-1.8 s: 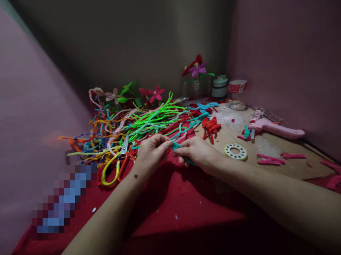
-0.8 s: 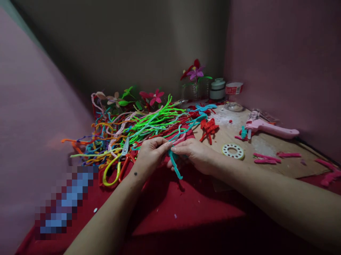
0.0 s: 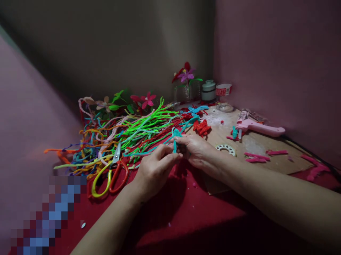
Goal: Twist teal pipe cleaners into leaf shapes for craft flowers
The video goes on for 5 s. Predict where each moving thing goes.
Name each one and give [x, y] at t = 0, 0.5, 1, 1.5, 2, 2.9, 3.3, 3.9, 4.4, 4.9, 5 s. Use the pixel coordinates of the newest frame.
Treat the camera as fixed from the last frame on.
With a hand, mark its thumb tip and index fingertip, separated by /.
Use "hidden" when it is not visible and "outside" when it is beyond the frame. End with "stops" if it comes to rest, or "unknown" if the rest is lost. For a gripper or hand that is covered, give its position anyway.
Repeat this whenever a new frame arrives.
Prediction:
teal pipe cleaner leaf: [176, 138] [181, 132] [179, 139] [181, 135] [173, 143] [166, 146] [167, 145] [168, 144] stops
left hand: [174, 161]/[181, 157] [171, 151]/[170, 152] [168, 164]/[170, 169] [176, 174]/[172, 185] [170, 161]/[177, 158] [163, 155]/[165, 155] [167, 158]/[168, 161] [169, 152]/[166, 152] [175, 154]/[166, 149] [169, 155]/[169, 148] [171, 154]/[169, 150]
right hand: [173, 139]/[175, 140] [179, 132]/[179, 133] [177, 141]/[176, 139] [177, 138]/[177, 138] [170, 145]/[172, 146] [169, 154]/[170, 150] [168, 156]/[167, 155] [170, 152]/[167, 148] [166, 152]/[169, 154] [167, 147]/[170, 149] [166, 147]/[168, 150]

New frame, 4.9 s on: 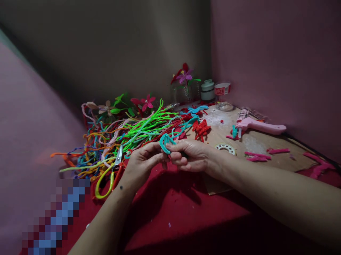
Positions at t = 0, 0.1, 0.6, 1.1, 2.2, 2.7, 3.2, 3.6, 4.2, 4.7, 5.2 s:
teal pipe cleaner leaf: [166, 142] [166, 144] [166, 146] [169, 142] [158, 139] [157, 141] [161, 140] [161, 142] [164, 142] [169, 148] [170, 151]
left hand: [168, 156]/[168, 149] [169, 156]/[168, 151] [173, 160]/[171, 153] [174, 162]/[174, 151] [161, 148]/[159, 148] [156, 149]/[154, 152] [164, 152]/[162, 155] [166, 153]/[165, 151] [166, 153]/[168, 150] [169, 156]/[170, 154] [171, 157]/[171, 160]
right hand: [166, 148]/[169, 150] [165, 148]/[167, 152] [167, 151]/[169, 150] [167, 148]/[171, 148] [166, 147]/[169, 151] [162, 154]/[166, 151] [165, 140]/[172, 140] [162, 147]/[170, 149] [162, 147]/[169, 147] [165, 142]/[169, 146] [164, 143]/[169, 150]

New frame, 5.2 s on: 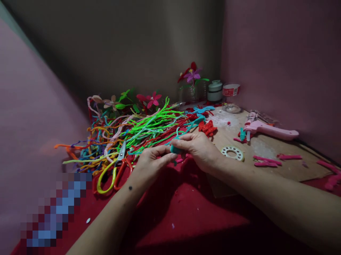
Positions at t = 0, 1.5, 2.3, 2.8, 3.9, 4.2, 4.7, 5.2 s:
teal pipe cleaner leaf: [176, 149] [176, 153] [173, 151] [174, 143] [168, 152] stops
left hand: [177, 156]/[177, 159] [174, 162]/[168, 170] [176, 160]/[169, 168] [170, 154]/[171, 160] [172, 157]/[171, 158] [168, 163]/[169, 161] [171, 164]/[164, 164] [168, 165]/[169, 163]
right hand: [171, 140]/[176, 148] [171, 144]/[179, 151] [170, 144]/[172, 144] [170, 146]/[174, 148] [171, 159]/[173, 163] [172, 162]/[174, 165] [178, 159]/[177, 164] [168, 165]/[176, 163]

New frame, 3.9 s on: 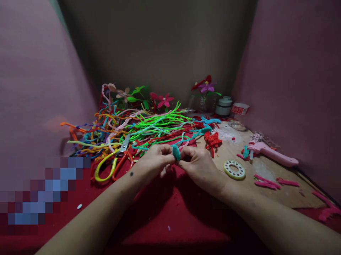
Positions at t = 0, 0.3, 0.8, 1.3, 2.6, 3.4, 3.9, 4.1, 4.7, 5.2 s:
teal pipe cleaner leaf: [176, 153] [175, 154] [175, 155] [176, 154] [190, 139] [189, 139] [199, 133] [190, 138] [186, 139] [181, 142]
left hand: [179, 159]/[178, 160] [175, 164]/[176, 162] [177, 166]/[171, 164] [174, 166]/[176, 164] [181, 147]/[183, 150] [187, 157]/[186, 161] [191, 161]/[186, 165] [183, 150]/[180, 148] [184, 155]/[183, 152] [181, 147]/[179, 147]
right hand: [178, 161]/[180, 165] [177, 164]/[180, 167] [183, 162]/[182, 167] [175, 166]/[183, 165] [188, 142]/[193, 143] [183, 145]/[185, 147] [193, 135]/[195, 140] [186, 142]/[189, 147] [185, 145]/[190, 149] [183, 150]/[186, 153]

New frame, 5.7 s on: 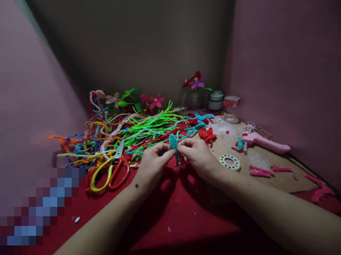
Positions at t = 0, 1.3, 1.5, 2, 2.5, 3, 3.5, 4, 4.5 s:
teal pipe cleaner leaf: [174, 144] [169, 148] [171, 152] [172, 155] [169, 161] [171, 157] [174, 152] [179, 144] [175, 150]
left hand: [178, 151]/[175, 154] [173, 151]/[173, 151] [174, 151]/[174, 154] [172, 148]/[173, 149] [169, 158]/[169, 161] [172, 152]/[170, 157] [169, 144]/[168, 150] [178, 156]/[176, 161] [174, 153]/[170, 156]
right hand: [179, 150]/[180, 154] [169, 159]/[171, 164] [172, 161]/[175, 165] [171, 162]/[175, 167] [169, 169]/[173, 178] [171, 165]/[176, 171] [172, 158]/[174, 161] [175, 150]/[178, 154] [171, 159]/[174, 160]

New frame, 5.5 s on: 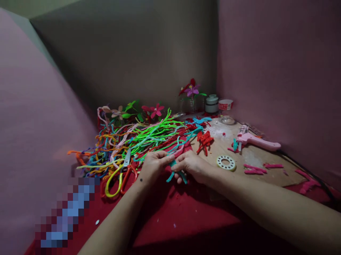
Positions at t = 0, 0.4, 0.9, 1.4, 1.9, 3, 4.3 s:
teal pipe cleaner leaf: [174, 165] [176, 153] [176, 152] [179, 148] [184, 144] [178, 149] [173, 159]
left hand: [174, 154]/[171, 162] [177, 161]/[173, 162] [172, 160]/[172, 162] [168, 153]/[165, 161] [182, 159]/[182, 163] [175, 156]/[175, 161] [174, 156]/[174, 159]
right hand: [172, 169]/[175, 170] [176, 151]/[175, 158] [173, 158]/[180, 162] [176, 153]/[180, 157] [178, 147]/[180, 152] [174, 155]/[180, 158] [176, 165]/[175, 167]

